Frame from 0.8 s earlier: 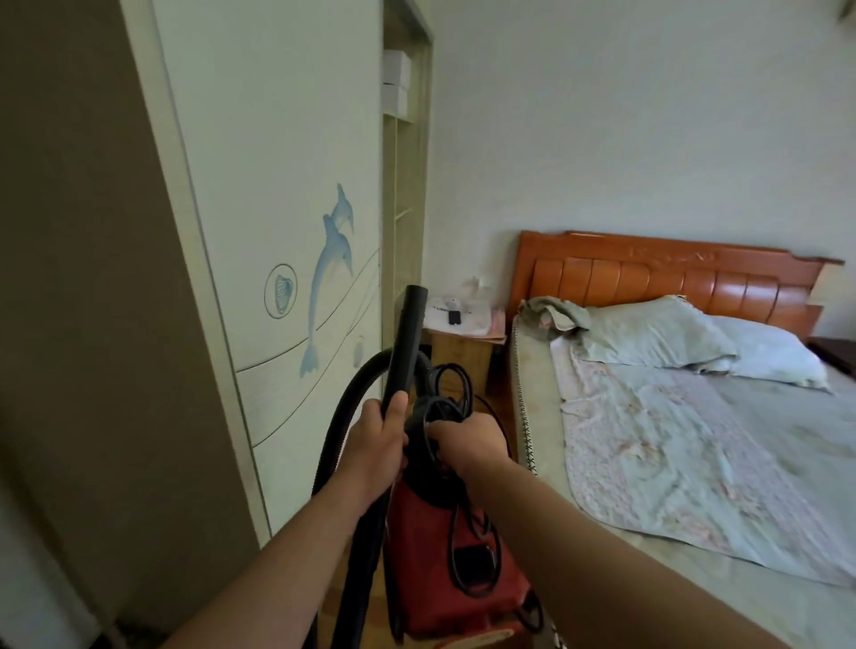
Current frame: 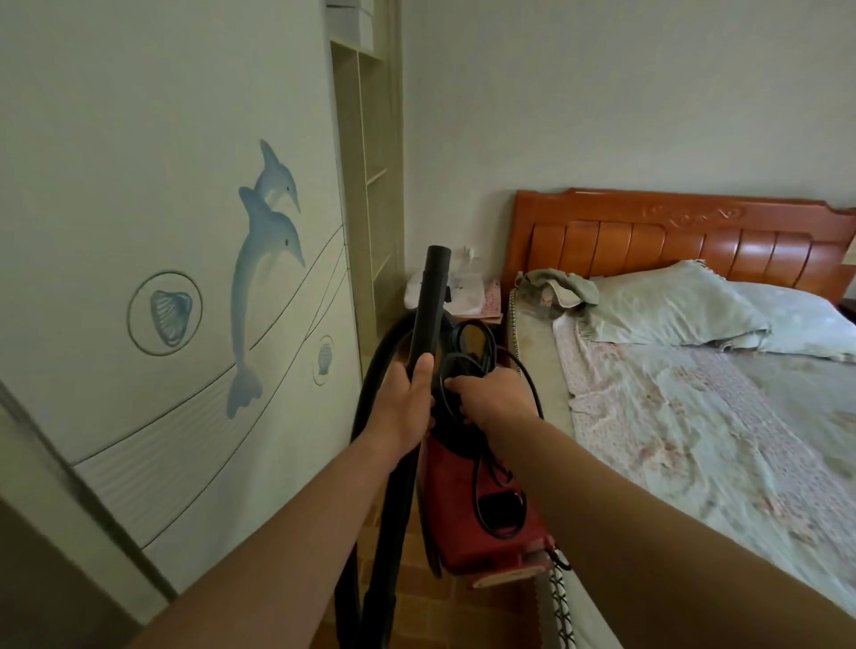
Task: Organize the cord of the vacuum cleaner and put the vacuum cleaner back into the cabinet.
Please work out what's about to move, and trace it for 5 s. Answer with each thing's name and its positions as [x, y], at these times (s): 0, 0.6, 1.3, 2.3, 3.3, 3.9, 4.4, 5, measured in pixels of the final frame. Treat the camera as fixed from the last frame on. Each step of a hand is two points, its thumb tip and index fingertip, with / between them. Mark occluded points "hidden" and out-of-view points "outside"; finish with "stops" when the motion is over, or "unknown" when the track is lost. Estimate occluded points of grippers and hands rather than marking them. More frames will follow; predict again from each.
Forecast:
red canister vacuum cleaner: [479, 488] [453, 395] [482, 329] [464, 279] [403, 270] [377, 286] [348, 328] [339, 348]
black vacuum wand with hose: [416, 395] [412, 321] [442, 276] [430, 252] [364, 257] [342, 273] [320, 313] [316, 329]
coiled black power cord: [491, 435] [465, 351] [487, 302] [466, 263] [402, 259] [374, 278] [347, 323] [338, 342]
left hand: [423, 354]/[426, 377] [420, 296]/[422, 317] [444, 259]/[448, 276] [430, 242]/[433, 252] [362, 250]/[367, 262] [343, 267]/[346, 278] [324, 311]/[320, 317] [320, 327]/[316, 332]
right hand: [448, 382]/[459, 394] [440, 320]/[449, 329] [466, 285]/[471, 291] [452, 258]/[453, 258] [391, 259]/[390, 259] [362, 279]/[362, 278] [334, 322]/[334, 324] [327, 341]/[326, 343]

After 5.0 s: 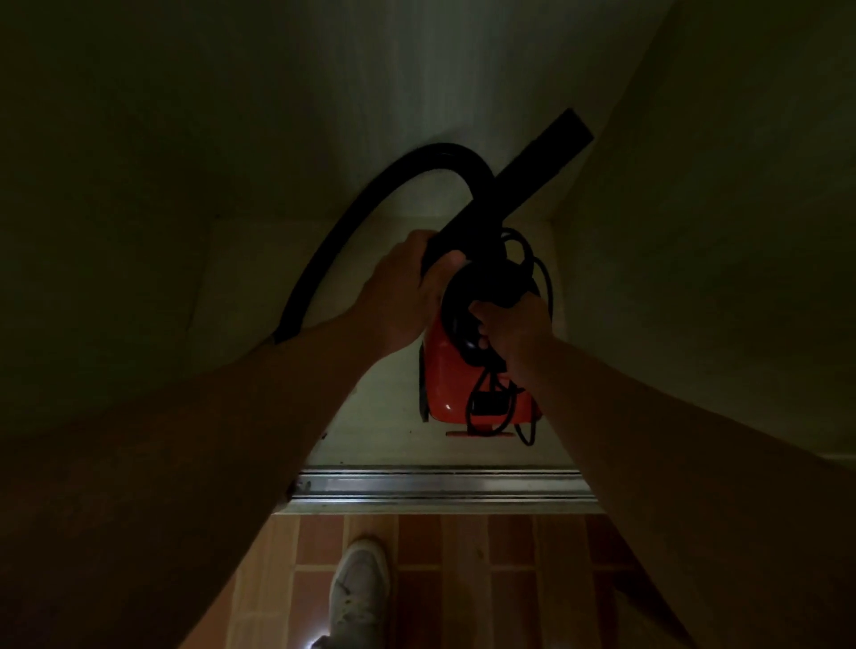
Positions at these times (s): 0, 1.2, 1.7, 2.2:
black vacuum wand with hose: [445, 245] [484, 272] [472, 249] [462, 263]
coiled black power cord: [500, 341] [530, 343] [546, 328] [544, 332]
left hand: [450, 255]/[442, 252] [494, 279]/[481, 264] [479, 251]/[468, 237] [469, 273]/[449, 244]
right hand: [471, 304]/[488, 300] [547, 307]/[561, 299] [576, 279]/[560, 279] [564, 311]/[613, 295]

